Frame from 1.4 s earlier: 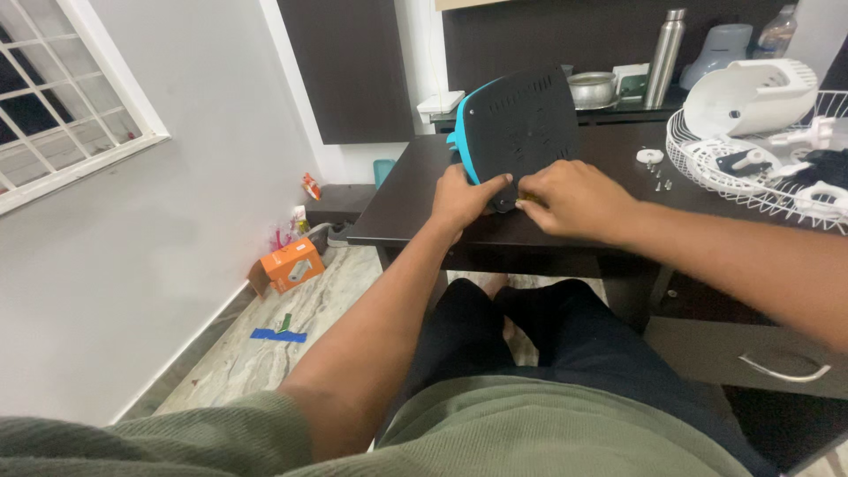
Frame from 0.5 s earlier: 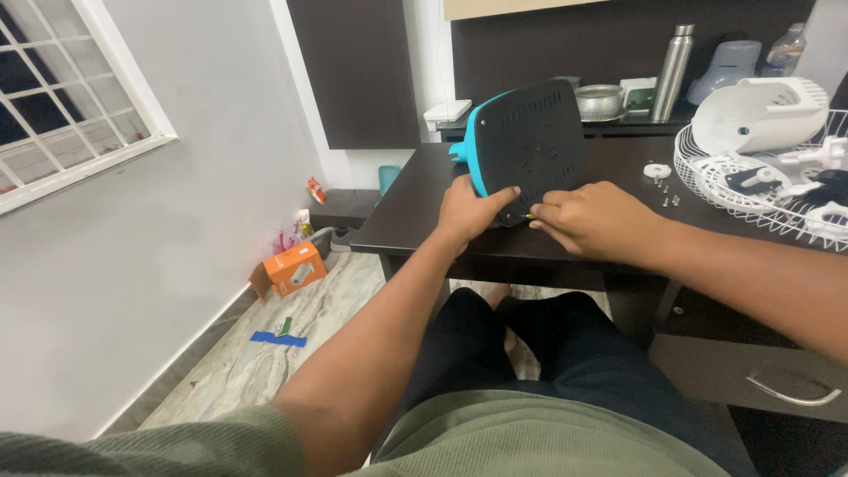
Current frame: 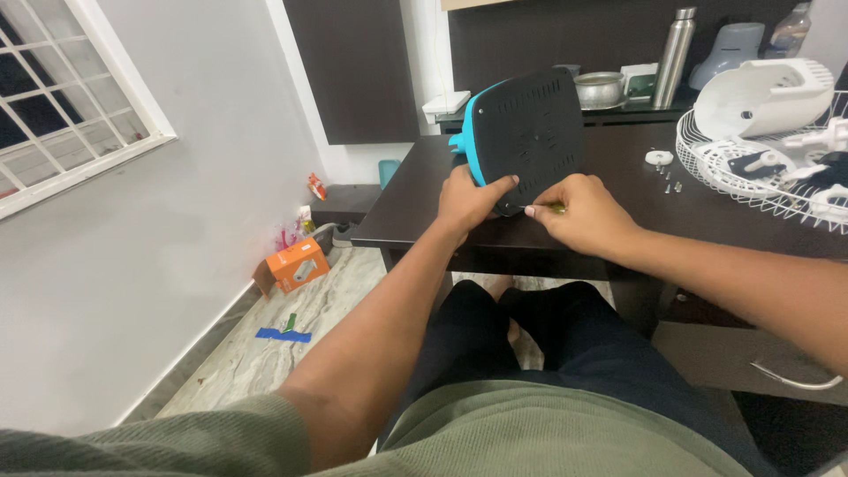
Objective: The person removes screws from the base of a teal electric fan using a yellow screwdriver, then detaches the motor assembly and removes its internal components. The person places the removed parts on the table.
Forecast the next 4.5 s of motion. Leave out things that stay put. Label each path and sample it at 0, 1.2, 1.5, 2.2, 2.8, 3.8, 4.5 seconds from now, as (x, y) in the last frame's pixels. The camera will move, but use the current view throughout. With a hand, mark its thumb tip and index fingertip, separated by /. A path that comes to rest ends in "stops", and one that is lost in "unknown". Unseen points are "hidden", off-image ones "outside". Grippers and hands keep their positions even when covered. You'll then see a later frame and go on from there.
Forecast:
teal fan base with black bottom plate: (525, 135) (508, 139) stops
yellow screwdriver: (551, 208) (613, 208) (613, 208) (613, 208) (613, 208) (608, 204) (642, 191)
left hand: (515, 180)/(500, 183) (464, 152)/(457, 165) (467, 150)/(458, 162) (466, 149)/(449, 165) (466, 149)/(457, 164) stops
right hand: (529, 211)/(535, 209) (650, 182)/(660, 175) (668, 195)/(680, 183) (656, 194)/(662, 191) (645, 196)/(648, 184) (606, 222)/(620, 205) (633, 200)/(656, 194)

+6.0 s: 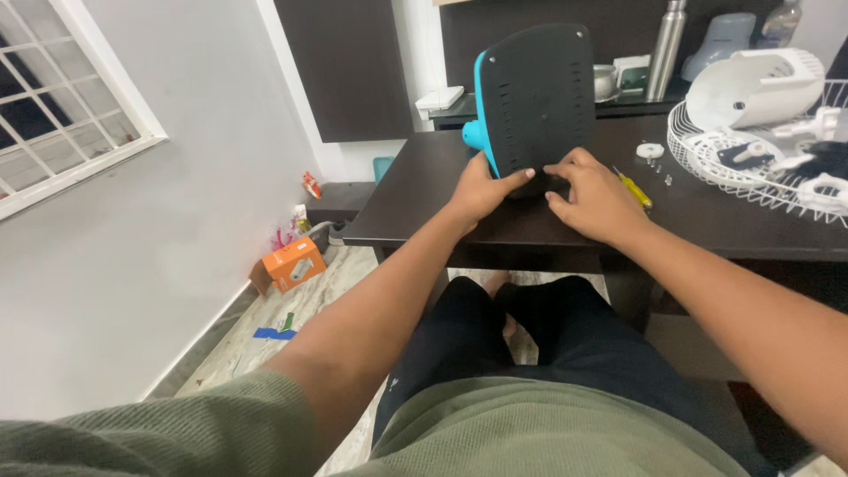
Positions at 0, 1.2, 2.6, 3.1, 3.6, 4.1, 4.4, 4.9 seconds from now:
teal fan base with black bottom plate: (534, 106) (469, 104) (493, 104) stops
left hand: (532, 172)/(516, 157) (505, 163)/(494, 150) (518, 175)/(499, 157) (518, 176)/(500, 157) (518, 175)/(496, 156) (517, 175)/(502, 156) stops
right hand: (550, 199)/(549, 172) (536, 180)/(533, 169) (529, 192)/(531, 184) (526, 189)/(532, 186) (529, 191)/(530, 185) (528, 190)/(527, 181) (527, 190)/(530, 187) (534, 191)/(536, 181)

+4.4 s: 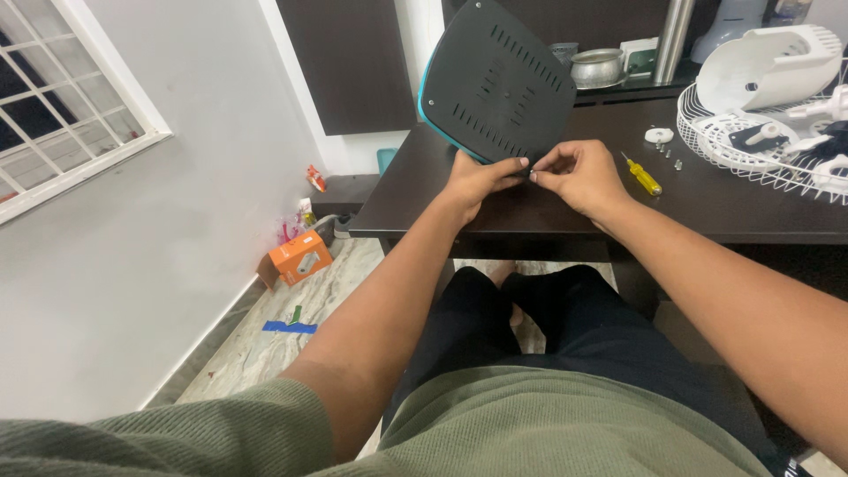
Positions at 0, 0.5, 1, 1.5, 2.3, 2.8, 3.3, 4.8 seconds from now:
teal fan base with black bottom plate: (498, 89) (493, 87) (483, 83) (479, 84) (478, 85) (479, 85) (483, 82) (490, 87)
yellow screwdriver: (643, 175) (643, 175) (607, 169) (568, 167) (566, 165) (565, 167) stops
right hand: (533, 176)/(536, 173) (540, 177)/(542, 167) (615, 181)/(616, 165) (555, 169)/(557, 162) (551, 175)/(551, 163) (551, 176)/(551, 163) (551, 176)/(553, 164) (549, 174)/(552, 172)

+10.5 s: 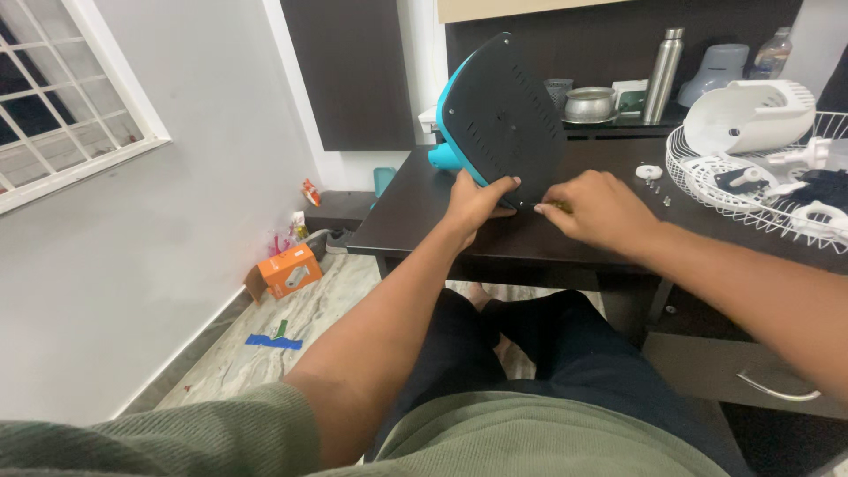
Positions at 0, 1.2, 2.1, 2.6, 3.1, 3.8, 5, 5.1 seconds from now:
teal fan base with black bottom plate: (501, 121) (507, 122) (509, 122) (499, 117) (497, 119) (521, 120) (524, 124) (528, 123)
yellow screwdriver: (554, 207) (554, 204) (549, 203) (541, 209) (552, 208) (606, 195) (615, 183) (616, 173)
left hand: (516, 179)/(500, 167) (516, 183)/(497, 169) (516, 180)/(496, 167) (516, 178)/(502, 166) (514, 177)/(497, 164) (525, 187)/(493, 167) (533, 186)/(510, 169) (535, 187)/(512, 169)
right hand: (541, 212)/(547, 207) (537, 211)/(538, 206) (534, 205)/(541, 209) (541, 221)/(547, 212) (537, 214)/(537, 206) (588, 192)/(590, 189) (606, 180)/(606, 187) (609, 175)/(608, 189)

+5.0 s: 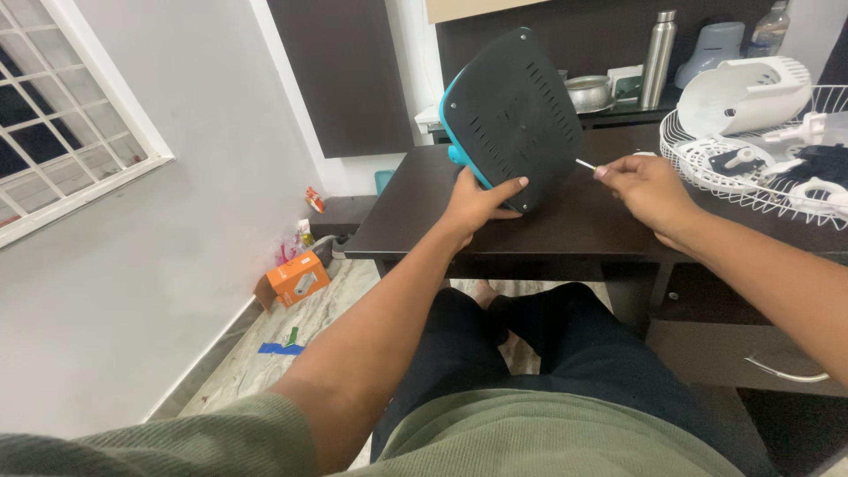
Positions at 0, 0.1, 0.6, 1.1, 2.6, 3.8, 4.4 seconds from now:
teal fan base with black bottom plate: (513, 119) (516, 119) (522, 122) (528, 123) (529, 138) (521, 136) (510, 147)
yellow screwdriver: (608, 174) (609, 164) (607, 165) (597, 159) (544, 200) (526, 191) (540, 148)
small silver screw: (525, 208) (527, 207) (520, 207) (541, 207) (580, 163) hidden hidden
left hand: (524, 181)/(502, 165) (526, 183)/(504, 165) (491, 144)/(498, 161) (505, 165)/(486, 157) (502, 174)/(501, 173) (495, 175)/(493, 176) (477, 151)/(448, 124)
right hand: (599, 171)/(600, 178) (602, 165)/(601, 180) (602, 165)/(599, 178) (594, 157)/(590, 172) (528, 203)/(526, 195) (512, 189)/(519, 197) (534, 159)/(531, 150)

